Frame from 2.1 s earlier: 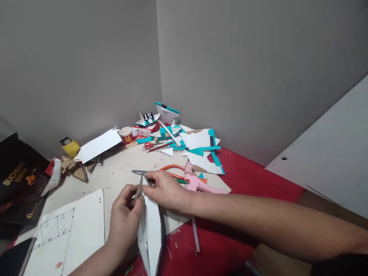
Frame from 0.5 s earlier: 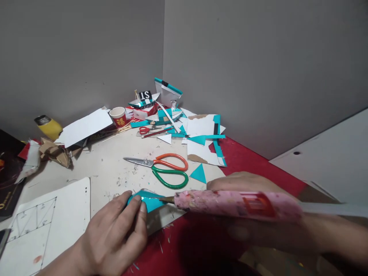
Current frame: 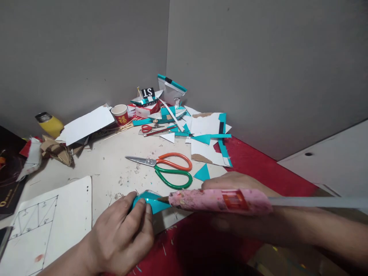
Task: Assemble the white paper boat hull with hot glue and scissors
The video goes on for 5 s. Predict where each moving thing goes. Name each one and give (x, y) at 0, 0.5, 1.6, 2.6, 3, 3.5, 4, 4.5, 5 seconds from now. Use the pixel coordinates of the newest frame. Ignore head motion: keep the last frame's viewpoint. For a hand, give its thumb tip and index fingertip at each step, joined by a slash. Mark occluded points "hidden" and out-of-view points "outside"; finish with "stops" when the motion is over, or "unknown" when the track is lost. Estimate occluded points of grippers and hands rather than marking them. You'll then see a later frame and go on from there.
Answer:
white paper boat hull: (149, 204) (127, 222) (131, 225) (133, 226) (127, 222) (131, 233) (131, 235) (128, 235) (127, 232)
pink hot glue gun: (221, 201) (207, 200) (167, 200) (179, 193) (190, 157) (182, 163) stops
left hand: (143, 222)/(151, 213) (130, 187)/(131, 187) (130, 195)/(136, 189) (130, 197)/(135, 190) (129, 190)/(132, 185) (135, 194)/(137, 190) (135, 198)/(138, 195) (133, 195)/(135, 189) (134, 186)/(135, 185)
right hand: (204, 216)/(173, 200) (182, 209)/(191, 203) (168, 198)/(174, 198) (175, 192)/(182, 193) (189, 163)/(194, 158) (144, 185)/(148, 192) (146, 187)/(148, 192) (139, 178)/(144, 184) (137, 185)/(141, 188)

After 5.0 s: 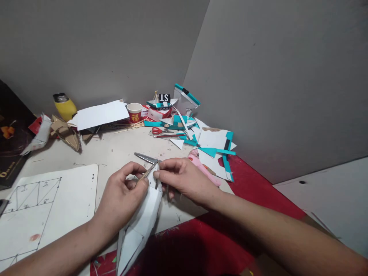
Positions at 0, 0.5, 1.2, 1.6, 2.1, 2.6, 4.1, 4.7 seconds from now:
white paper boat hull: (140, 221) (139, 218) (136, 218) (135, 216) (143, 212) (150, 214) (151, 215) (148, 217)
left hand: (150, 179)/(149, 178) (148, 179)/(149, 185) (147, 166)/(148, 177) (148, 168)/(148, 172) (145, 171)/(149, 167) (148, 176)/(151, 174) (148, 171)/(148, 176) (147, 164)/(152, 171)
right hand: (153, 178)/(157, 182) (156, 176)/(156, 182) (150, 170)/(150, 172) (150, 168)/(151, 164) (156, 171)/(155, 171) (154, 175)/(157, 177) (156, 174)/(150, 164) (161, 170)/(158, 167)

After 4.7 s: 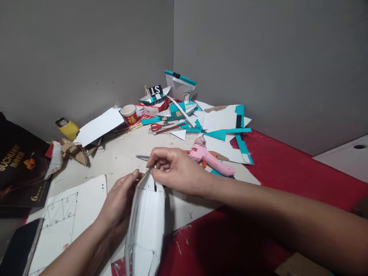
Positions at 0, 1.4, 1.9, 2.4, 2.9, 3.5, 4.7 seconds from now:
white paper boat hull: (147, 224) (157, 221) (158, 225) (159, 226) (155, 227) (153, 223) (150, 226)
left hand: (141, 170)/(149, 175) (134, 169)/(130, 169) (143, 177)/(147, 187) (149, 198)/(153, 199) (147, 193)/(151, 203) (152, 189)/(152, 193) (146, 186)/(148, 187)
right hand: (156, 174)/(150, 172) (159, 175)/(153, 175) (159, 180)/(152, 180) (152, 185)/(152, 187) (157, 183)/(146, 178) (156, 181)/(149, 179) (151, 183)/(140, 165)

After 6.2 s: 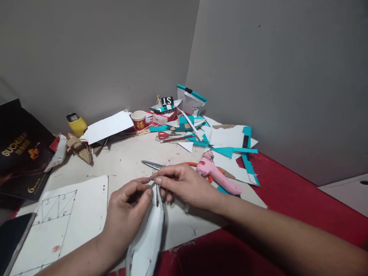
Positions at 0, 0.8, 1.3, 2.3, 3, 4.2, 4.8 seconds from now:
white paper boat hull: (147, 234) (147, 246) (147, 232) (146, 221) (148, 228) (151, 231) (147, 226)
left hand: (150, 191)/(153, 195) (154, 196)/(158, 202) (158, 193)/(156, 183) (148, 189)/(151, 181) (151, 190)/(157, 184) (148, 197)/(156, 198) (153, 187)/(156, 188)
right hand: (154, 179)/(147, 184) (163, 196)/(156, 199) (167, 189)/(158, 191) (157, 187)/(161, 192) (161, 190)/(158, 192) (158, 196)/(155, 189) (154, 187)/(149, 172)

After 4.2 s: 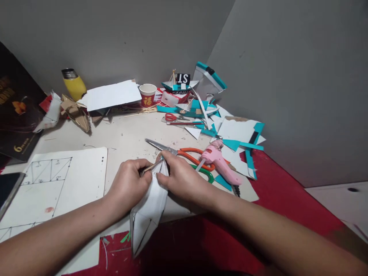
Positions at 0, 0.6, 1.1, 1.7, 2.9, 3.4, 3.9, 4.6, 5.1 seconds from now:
white paper boat hull: (149, 204) (147, 199) (149, 168) (155, 124) (139, 176) (143, 180) (145, 178) (145, 182) (146, 184)
left hand: (150, 173)/(158, 176) (158, 164)/(160, 166) (130, 132)/(143, 141) (116, 127)/(120, 123) (126, 134)/(139, 139) (131, 138)/(139, 139) (140, 145)/(140, 142) (139, 148)/(142, 147) (142, 148)/(142, 149)
right hand: (160, 174)/(158, 167) (160, 164)/(154, 149) (175, 142)/(174, 137) (190, 120)/(187, 118) (165, 161)/(160, 169) (140, 144)/(139, 151) (146, 143)/(145, 147) stops

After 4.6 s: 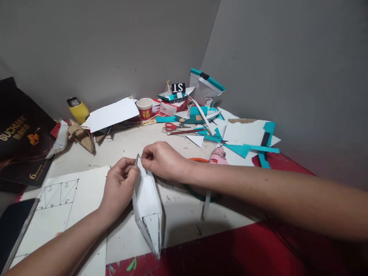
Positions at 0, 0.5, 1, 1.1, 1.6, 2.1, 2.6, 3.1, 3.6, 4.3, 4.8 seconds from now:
white paper boat hull: (147, 202) (148, 205) (144, 209) (144, 208) (146, 216) (143, 216) (146, 217) (146, 218) (146, 219) stops
pink hot glue gun: (218, 158) (218, 158) (218, 158) (218, 158) (220, 167) (253, 184) (186, 193) (179, 187) (179, 189) (189, 191) (186, 196)
left hand: (139, 167)/(142, 166) (141, 168)/(141, 168) (139, 168)/(139, 170) (140, 168)/(139, 169) (141, 171)/(141, 173) (145, 176)/(149, 172) (149, 180)/(152, 171) (147, 182)/(146, 170) (147, 182)/(147, 168) (145, 183)/(145, 167) (143, 184)/(145, 166)
right hand: (145, 161)/(144, 167) (145, 162)/(143, 168) (146, 162)/(148, 168) (159, 154)/(160, 161) (227, 175)/(224, 162) (238, 192)/(214, 180) (175, 203)/(187, 204) (170, 199)/(181, 198) (169, 200)/(180, 200) (177, 198)/(178, 196) (184, 202)/(195, 207)

